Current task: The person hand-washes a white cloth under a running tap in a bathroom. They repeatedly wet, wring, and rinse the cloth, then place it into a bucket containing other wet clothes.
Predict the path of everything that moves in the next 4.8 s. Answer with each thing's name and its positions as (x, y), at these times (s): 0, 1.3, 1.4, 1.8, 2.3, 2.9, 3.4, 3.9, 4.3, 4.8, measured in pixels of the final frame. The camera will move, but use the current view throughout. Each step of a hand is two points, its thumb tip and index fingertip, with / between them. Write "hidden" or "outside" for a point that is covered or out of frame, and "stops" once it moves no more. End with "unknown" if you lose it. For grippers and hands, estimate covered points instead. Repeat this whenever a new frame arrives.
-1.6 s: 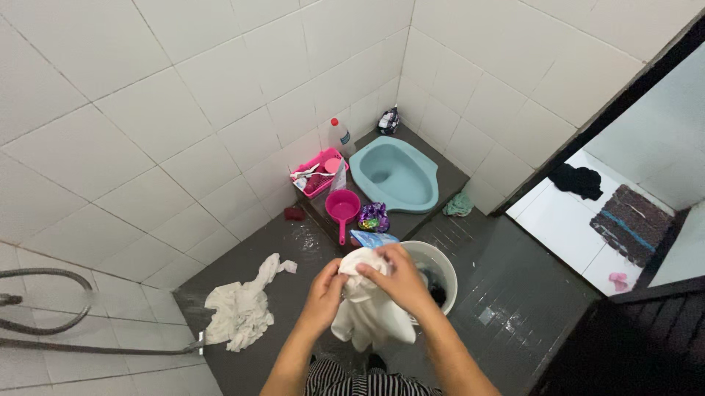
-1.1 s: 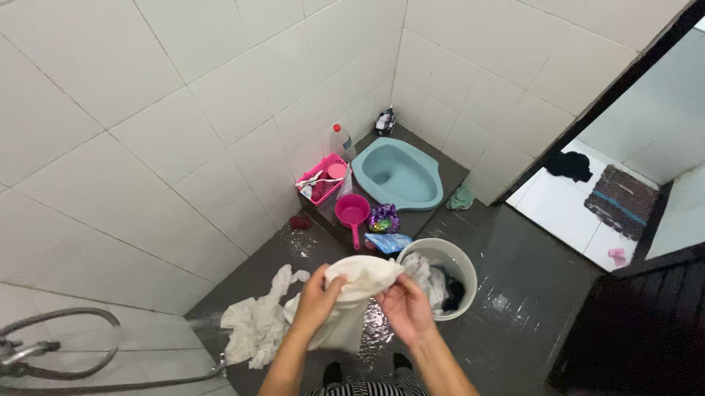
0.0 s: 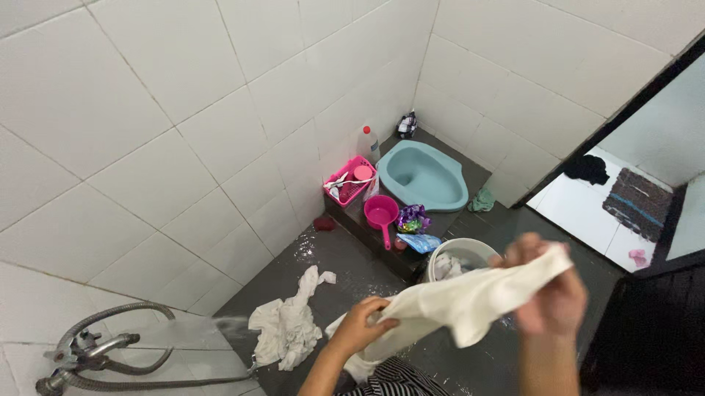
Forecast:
white cloth: (454, 308) (303, 296) (306, 309) (386, 323) (366, 312) (356, 306) (395, 329) (584, 347) (569, 351) (448, 338)
left hand: (398, 323)/(394, 304) (327, 285)/(329, 267) (293, 280)/(281, 267) (378, 317)/(367, 277) (381, 307)/(393, 296) (333, 305)/(333, 293) (389, 321)/(390, 300) (463, 323)/(452, 307) (490, 319)/(480, 311) (407, 342)/(398, 331)
right hand: (564, 251)/(539, 269) (350, 356)/(341, 329) (353, 339)/(351, 325) (373, 310)/(377, 309) (393, 335)/(394, 328) (506, 233)/(505, 233) (418, 310)/(418, 297) outside (667, 360)/(663, 330) (485, 338)/(488, 322)

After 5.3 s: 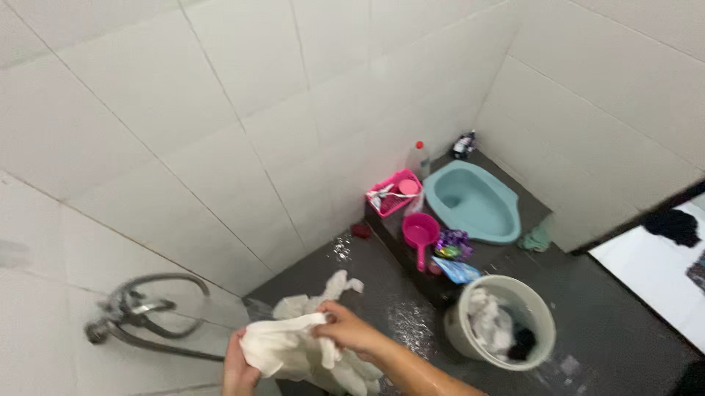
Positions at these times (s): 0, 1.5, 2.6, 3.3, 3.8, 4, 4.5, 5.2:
white cloth: (300, 352) (217, 327) (217, 316) (297, 231) (206, 299) (213, 322) (223, 327) (254, 304)
left hand: (257, 342)/(255, 321) (192, 327)/(191, 327) (243, 331)/(200, 312) (286, 300)/(279, 292) (238, 354)/(242, 361) (219, 352)/(231, 353) (214, 336)/(229, 335) (260, 301)/(284, 296)
right hand: (314, 329)/(315, 316) (196, 306)/(195, 310) (216, 305)/(209, 302) (268, 170)/(270, 150) (200, 286)/(195, 276) (208, 308)/(207, 297) (202, 303)/(199, 292) (205, 266)/(188, 256)

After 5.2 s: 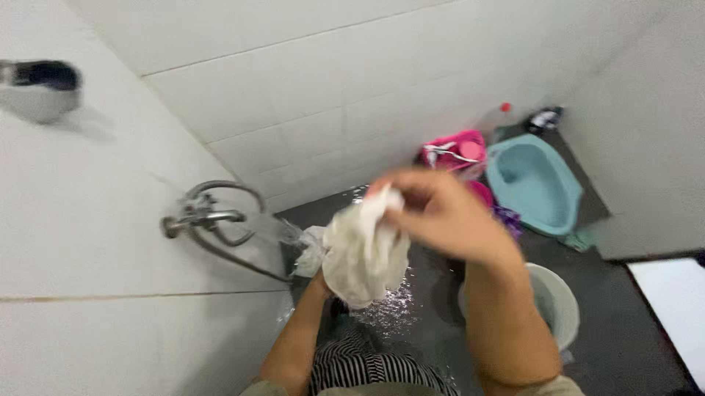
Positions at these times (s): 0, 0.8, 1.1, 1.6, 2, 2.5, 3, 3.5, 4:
white cloth: (366, 251) (505, 318) (569, 356) (557, 360) (560, 350) (586, 348) outside (631, 375) (596, 358)
left hand: (346, 242)/(363, 241) (542, 315)/(539, 305) (568, 395)/(560, 380) (561, 355)/(546, 360) (561, 331)/(577, 347) (603, 324)/(589, 287) outside (579, 321)/(590, 322) (551, 281)/(544, 291)
right hand: (386, 215)/(369, 199) (563, 333)/(516, 318) (679, 343)/(638, 300) (587, 322)/(612, 320) (566, 379)/(576, 389) (618, 378)/(596, 353) (576, 328)/(573, 331) (694, 387)/outside outside

